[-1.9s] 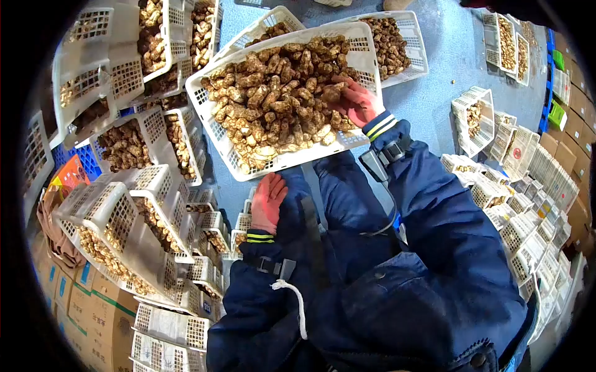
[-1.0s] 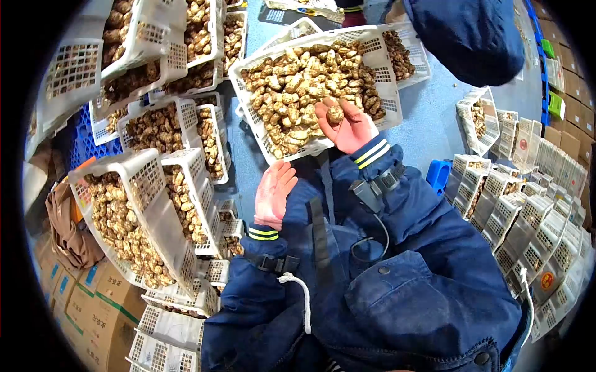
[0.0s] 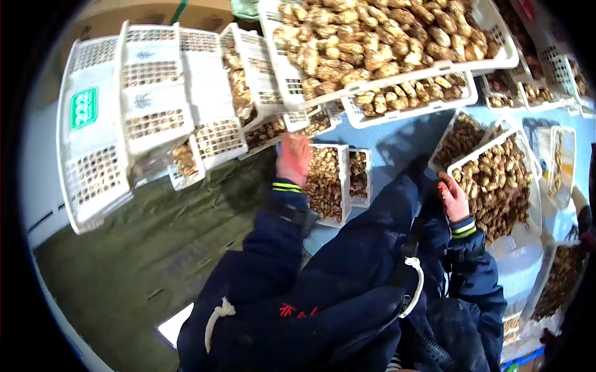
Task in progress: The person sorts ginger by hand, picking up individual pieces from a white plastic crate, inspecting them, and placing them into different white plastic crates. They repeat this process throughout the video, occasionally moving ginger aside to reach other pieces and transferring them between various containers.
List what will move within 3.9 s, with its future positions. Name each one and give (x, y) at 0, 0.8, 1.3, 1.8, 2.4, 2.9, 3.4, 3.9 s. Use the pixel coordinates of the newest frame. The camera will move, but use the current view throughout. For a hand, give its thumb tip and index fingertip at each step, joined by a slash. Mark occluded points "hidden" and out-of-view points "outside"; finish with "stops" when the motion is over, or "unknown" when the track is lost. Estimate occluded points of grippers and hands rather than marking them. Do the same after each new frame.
oblong tan ginger piece: hidden hidden hidden hidden hidden hidden (526, 230) (498, 225)
left hand: (284, 137)/(297, 134) (451, 199)/(451, 200) (469, 221)/(464, 221) (472, 224)/(468, 224) (471, 222)/(468, 223) (466, 216)/(462, 217) (480, 220)/(478, 221) (502, 221)/(499, 220)
right hand: (441, 184)/(439, 173) (494, 241)/(500, 239) (495, 235)/(500, 232) (509, 251)/(509, 242) (510, 249)/(513, 236) (520, 215)/(522, 211) (530, 237)/(530, 225) (517, 230)/(518, 221)

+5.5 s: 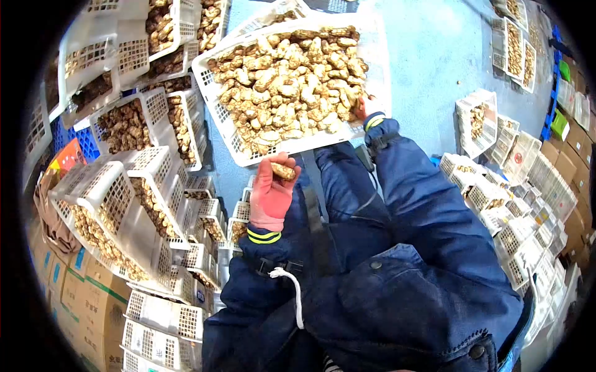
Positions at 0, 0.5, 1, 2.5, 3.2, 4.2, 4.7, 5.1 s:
oblong tan ginger piece: (283, 171) (283, 166) (276, 164) (281, 174) (271, 178) (280, 177) hidden hidden
left hand: (261, 162)/(274, 156) (260, 161)/(277, 146) (264, 163)/(277, 152) (264, 166)/(274, 159) (256, 170)/(264, 164) (265, 171)/(275, 163) (285, 163)/(304, 147) (275, 172)/(289, 156)
right hand: (355, 100)/(358, 94) (351, 80)/(353, 80) (352, 58)/(351, 48) (318, 116)/(305, 106) (334, 95)/(329, 80) (358, 83)/(353, 85) (348, 88)/(348, 79) (343, 86)/(349, 79)

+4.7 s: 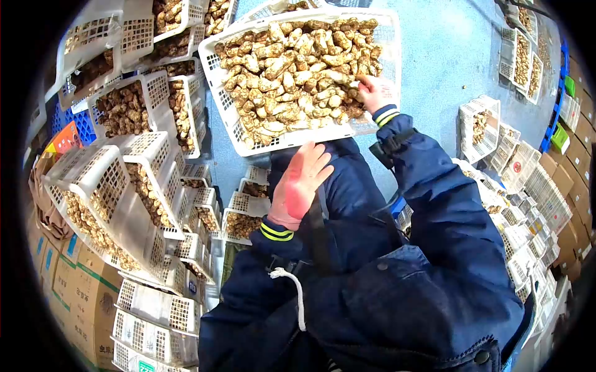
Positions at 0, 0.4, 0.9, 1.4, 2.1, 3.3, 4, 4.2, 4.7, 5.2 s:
plump pale ginger piece: hidden hidden hidden hidden hidden hidden (333, 80) (319, 85) hidden hidden
left hand: (293, 156)/(312, 140) (280, 164)/(296, 148) (268, 166)/(284, 151) (270, 169)/(282, 153) (268, 171)/(280, 155) (270, 170)/(281, 153) (264, 170)/(276, 154) (268, 172)/(279, 155) (267, 169)/(279, 155) (273, 170)/(284, 157)
right hand: (358, 83)/(359, 75) (354, 81)/(360, 75) (362, 90)/(370, 81) (362, 80)/(358, 66) (338, 93)/(326, 105) (343, 75)/(343, 62) (341, 79)/(330, 65) (317, 91)/(316, 73) (351, 54)/(345, 47) (344, 66)/(336, 41)

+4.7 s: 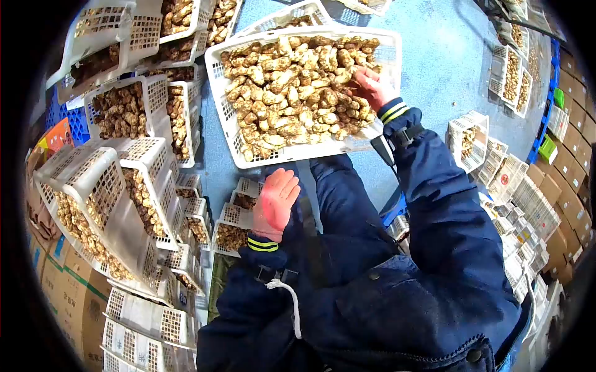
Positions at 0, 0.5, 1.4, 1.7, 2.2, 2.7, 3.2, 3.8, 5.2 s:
left hand: (270, 182)/(281, 169) (275, 183)/(286, 171) (283, 183)/(292, 167) (278, 177)/(289, 165) (279, 178)/(289, 165) (275, 181)/(287, 168) (275, 178)/(288, 166) (280, 178)/(291, 165) (266, 176)/(281, 166)
right hand: (356, 73)/(350, 65) (354, 86)/(345, 60) (332, 65)/(338, 52) (336, 56)/(327, 47) (354, 88)/(349, 81) (324, 70)/(327, 61) (363, 75)/(348, 66) (332, 67)/(333, 58) (332, 67)/(333, 69)

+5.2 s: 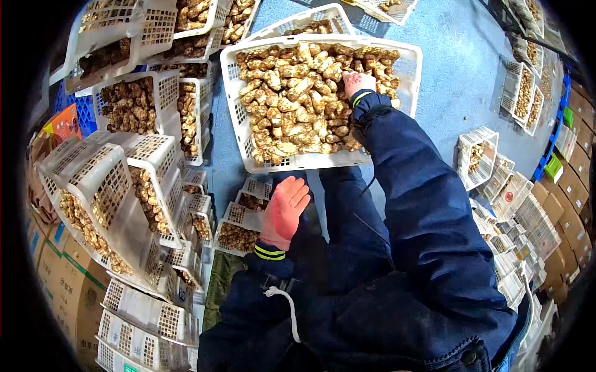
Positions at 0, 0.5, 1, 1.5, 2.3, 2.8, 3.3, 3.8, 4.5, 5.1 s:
left hand: (277, 186)/(293, 176) (278, 186)/(292, 176) (307, 196)/(311, 180) (287, 186)/(301, 174) (282, 186)/(296, 178) (283, 191)/(299, 177) (285, 186)/(300, 177) (288, 186)/(300, 178) (289, 191)/(302, 178) (269, 191)/(283, 182)
right hand: (350, 77)/(350, 78) (346, 78)/(347, 74) (370, 89)/(356, 75) (360, 97)/(364, 88) (364, 104)/(361, 105) (380, 102)/(381, 121) (357, 83)/(360, 76) (342, 78)/(342, 65) (327, 105)/(322, 92) (344, 53)/(346, 59)

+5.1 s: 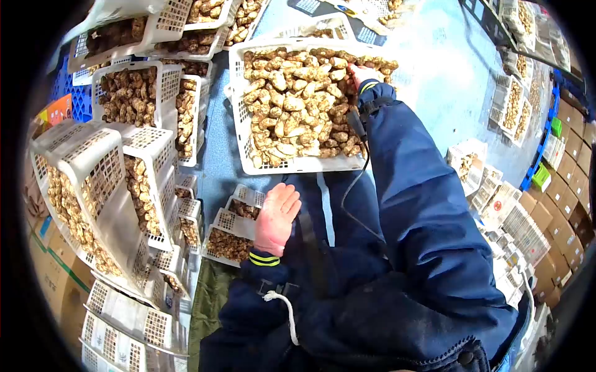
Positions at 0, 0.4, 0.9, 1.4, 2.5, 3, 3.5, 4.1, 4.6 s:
left hand: (269, 191)/(283, 183) (286, 185)/(300, 177) (319, 181)/(330, 169) (311, 178)/(323, 171) (303, 180)/(314, 171) (311, 171)/(319, 160) (347, 155)/(347, 145) (327, 166)/(334, 160) unknown
right hand: (347, 60)/(348, 66) (351, 63)/(347, 69) (374, 81)/(372, 92) (348, 63)/(350, 53) (345, 66)/(343, 57) (370, 98)/(353, 91) (376, 106)/(367, 97) (351, 73)/(340, 65) (407, 15)/(405, 11)

